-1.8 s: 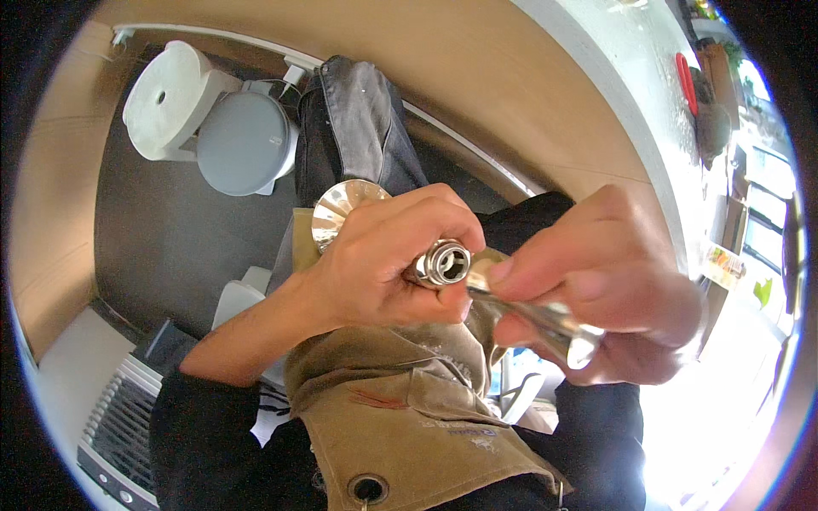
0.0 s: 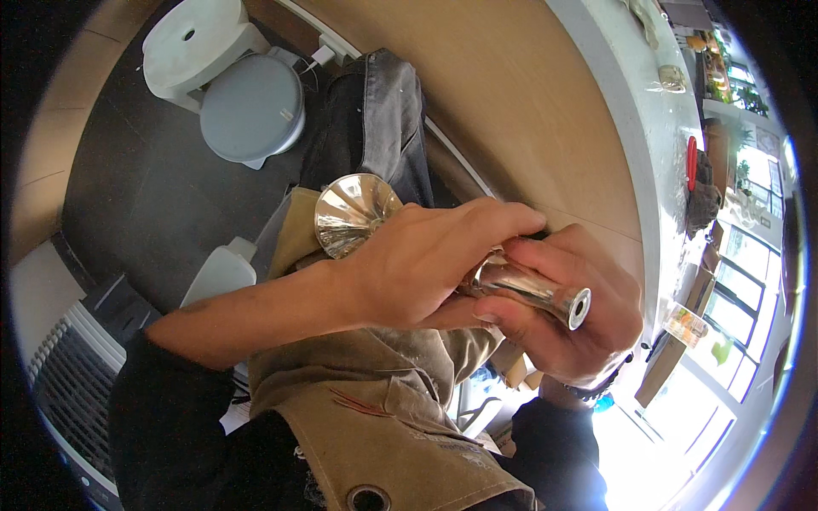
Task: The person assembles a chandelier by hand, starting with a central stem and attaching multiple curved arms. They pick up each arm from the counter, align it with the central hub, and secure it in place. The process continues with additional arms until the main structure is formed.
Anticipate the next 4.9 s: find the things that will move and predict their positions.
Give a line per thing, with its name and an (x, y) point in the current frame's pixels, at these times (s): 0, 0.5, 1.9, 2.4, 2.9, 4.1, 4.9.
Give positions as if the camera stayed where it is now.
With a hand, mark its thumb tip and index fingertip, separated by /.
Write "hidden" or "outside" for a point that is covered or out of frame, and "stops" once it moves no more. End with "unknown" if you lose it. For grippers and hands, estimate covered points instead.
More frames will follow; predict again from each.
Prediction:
silver stem with flared base: (396, 236) (416, 238) (413, 230) (407, 233) (403, 234) (398, 281) outside
flared silver tube: (530, 291) (462, 284) (442, 290) (461, 288) (447, 284) (485, 247) hidden
ornate round silver knob: (671, 79) (671, 79) (699, 112) (521, 313) (504, 311) (538, 230) hidden
left hand: (506, 332)/(524, 227) (466, 282)/(488, 232) (464, 289)/(459, 248) (483, 316)/(491, 246) (467, 310)/(489, 253) (504, 281)/(515, 243) unknown
right hand: (475, 316)/(517, 244) (475, 318)/(524, 237) (689, 121)/(707, 91) (488, 337)/(534, 264) (467, 334)/(525, 253) (461, 346)/(538, 272) (461, 410)/(483, 383)

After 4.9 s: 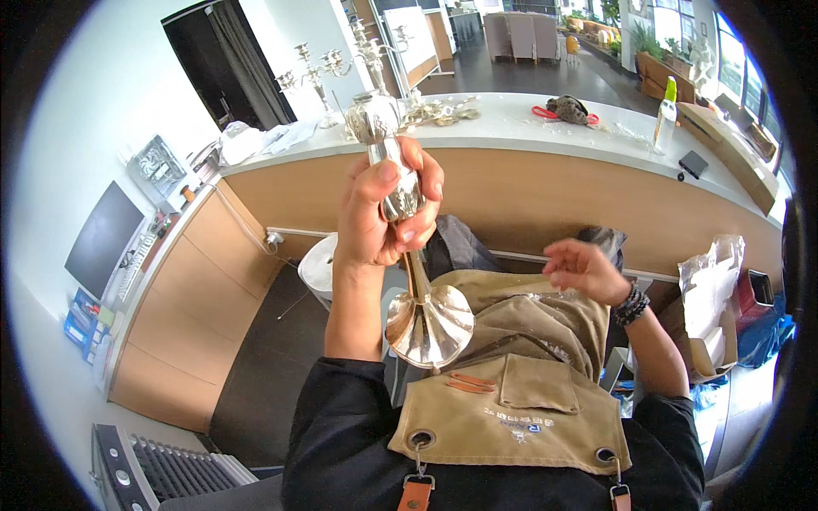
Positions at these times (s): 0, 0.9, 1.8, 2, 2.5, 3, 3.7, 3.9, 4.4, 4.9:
silver stem with flared base: (412, 255) (401, 260) (447, 262) (486, 286) (483, 299) (467, 295) (473, 299) (473, 298) stops
flared silver tube: (386, 156) (368, 171) (450, 217) (516, 246) (499, 277) (474, 266) (533, 193) (546, 216) (546, 272) (541, 271)
ornate round silver knob: (373, 119) (357, 130) (448, 179) (531, 216) (509, 257) (473, 235) (559, 141) hidden hidden hidden
domed silver collar cap: (397, 189) (378, 199) hidden hidden hidden hidden (480, 268) (479, 270) (475, 256) (487, 261)
left hand: (379, 160)/(411, 161) (346, 186)/(397, 178) (468, 246)/(485, 223) (535, 266)/(542, 256) (515, 298)/(521, 283) (493, 291)/(500, 268) (498, 293)/(503, 266) (498, 294)/(501, 267) (442, 269)/(508, 240) (443, 252)/(510, 240)
right hand: (554, 277)/(546, 253) (532, 299)/(535, 291) (532, 302)/(536, 295) (531, 302)/(531, 293) (534, 271)/(532, 253) (458, 272)/(460, 199) (529, 149)/(527, 165) (513, 188)/(530, 195) (496, 276)/(459, 243) (498, 287)/(469, 249)

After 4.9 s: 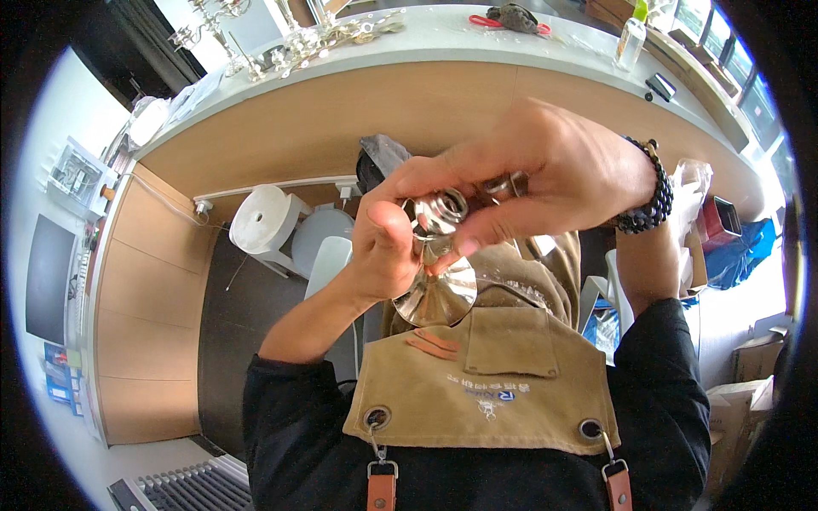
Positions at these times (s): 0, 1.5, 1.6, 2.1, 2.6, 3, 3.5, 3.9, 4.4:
silver stem with flared base: (432, 262) (330, 97) (333, 101) (348, 113) (352, 124) (358, 123) (362, 130) stops
flared silver tube: (527, 224) (443, 35) (443, 35) (443, 35) (443, 35) (442, 29) (422, 25) (405, 23) (379, 20)
domed silver collar cap: (441, 211) (417, 35) (417, 35) (417, 35) (417, 35) (417, 35) (417, 35) (420, 33) (361, 69)
left hand: (369, 217)/(468, 173) (283, 101)/(353, 102) (288, 103)/(356, 107) (298, 113)/(356, 123) (307, 119)/(349, 131) (325, 120)/(356, 131) (377, 133)/(370, 127) (396, 128)/(373, 121) (400, 127)/(377, 114)
right hand: (464, 251)/(411, 198) (438, 34)/(449, 34) (449, 29)/(445, 30) (438, 21)/(434, 16) (436, 34)/(435, 28) (437, 35)/(436, 25) (431, 38)/(421, 31) (427, 36)/(414, 30) (379, 74)/(366, 66)

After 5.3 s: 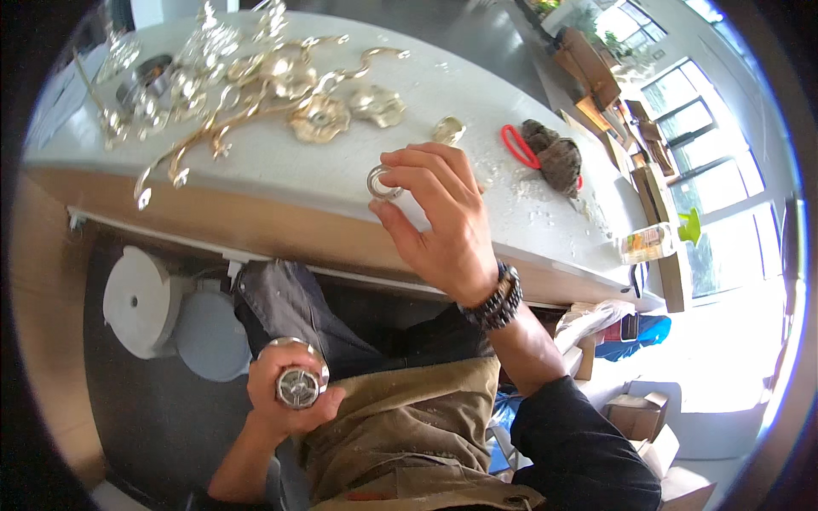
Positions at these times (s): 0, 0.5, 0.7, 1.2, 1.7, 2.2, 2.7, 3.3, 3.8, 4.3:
silver stem with flared base: (297, 379) (297, 377) (302, 377) (289, 378) (299, 376) (303, 374) (287, 381) (297, 374) (296, 376) (303, 364)
flared silver tube: (474, 179) (492, 170) (474, 266) (312, 400) (469, 174) (468, 159) stops
ornate round silver knob: (447, 132) (447, 132) (447, 132) (447, 132) (447, 132) (471, 104) (321, 380) (405, 222) (432, 162) (449, 127)
domed silver collar cap: (385, 183) (397, 166) (397, 166) (397, 166) (397, 166) (397, 166) (397, 166) (397, 166) (397, 166) (380, 290)
left hand: (339, 394)/(308, 362) (357, 391)/(322, 358) (368, 389)/(332, 355) (368, 395)/(337, 342) (348, 392)/(316, 363) (365, 388)/(330, 353) (367, 393)/(329, 349) (359, 392)/(325, 358) (358, 389)/(327, 355) (347, 366)/(333, 342)
right hand: (387, 207)/(389, 178) (475, 174)/(474, 142) (464, 301)/(476, 220) (332, 407)/(321, 382) (462, 179)/(467, 168) (463, 112)/(466, 91) (341, 408)/(329, 374) (397, 253)/(413, 192) (448, 124)/(437, 97) (380, 343)/(412, 275)

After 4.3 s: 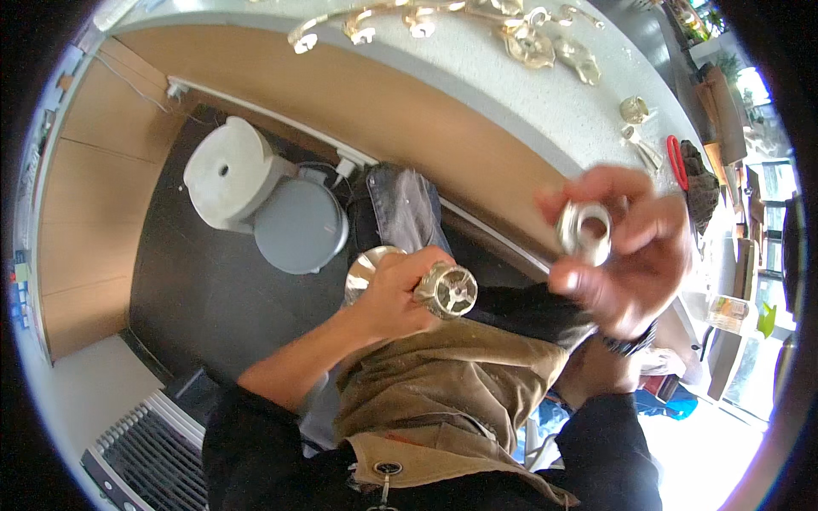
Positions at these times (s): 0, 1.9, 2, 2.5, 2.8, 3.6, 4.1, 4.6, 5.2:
silver stem with flared base: (412, 284) (377, 280) (368, 284) (366, 285) (365, 285) (404, 281) (389, 279) (393, 276) (401, 287)
domed silver collar cap: (585, 234) (371, 292) (372, 295) (354, 292) (358, 288) (383, 285) (391, 277) (385, 278) (391, 272)
curved double chandelier arm: (511, 18) (511, 18) (511, 18) (511, 18) (511, 18) (511, 18) (511, 18) (525, 16) (677, 208)
left hand: (456, 303)/(456, 273) (313, 305)/(348, 268) (347, 305)/(353, 277) (377, 288)/(365, 268) (376, 283)/(363, 264) (410, 274)/(403, 258) (431, 271)/(414, 258) (422, 273)/(409, 260) (425, 266)/(418, 260)
right hand: (556, 289)/(617, 233) (387, 305)/(390, 267) (387, 306)/(387, 272) (378, 310)/(391, 265) (377, 311)/(391, 265) (541, 130)/(536, 104) (546, 18)/(539, 5) (569, 2)/outside (693, 194)/(632, 180)

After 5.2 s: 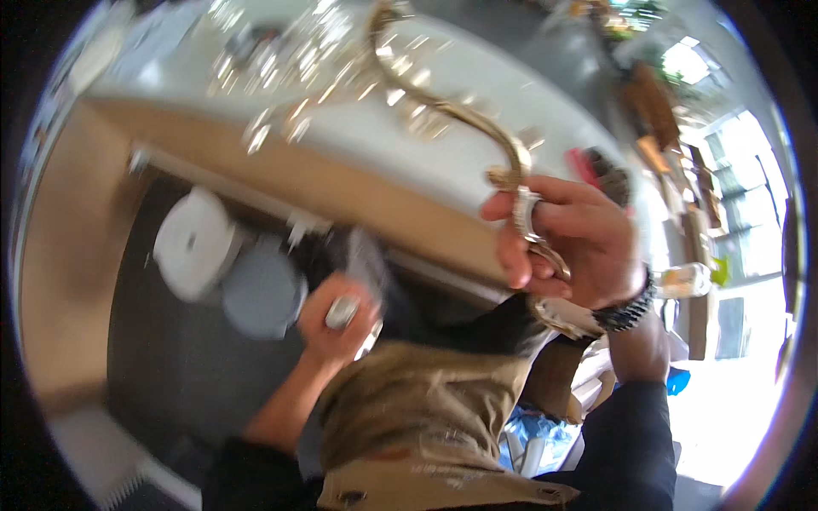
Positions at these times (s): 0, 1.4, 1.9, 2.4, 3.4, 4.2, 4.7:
silver stem with flared base: (351, 323) (367, 331) (365, 329) (371, 328) (362, 324) (348, 327) (347, 320)
domed silver collar cap: (341, 312) (372, 317) (379, 316) (375, 320) (366, 313) (351, 320) (358, 323)
curved double chandelier arm: (527, 211) (369, 320) (373, 320) (375, 320) (365, 314) (351, 320) (359, 324)
flower-shaped metal dish: (400, 73) (400, 73) (400, 73) (400, 73) (400, 73) (400, 73) (436, 76)
left hand: (368, 304)/(361, 300) (410, 329)/(387, 298) (414, 325)/(393, 301) (402, 321)/(393, 312) (399, 319)/(388, 304) (385, 324)/(373, 315) (385, 326)/(374, 317)
right hand: (540, 196)/(489, 203) (386, 332)/(360, 301) (392, 329)/(372, 309) (424, 338)/(397, 278) (427, 324)/(405, 298) (406, 102)/(422, 68) (429, 94)/(431, 58)

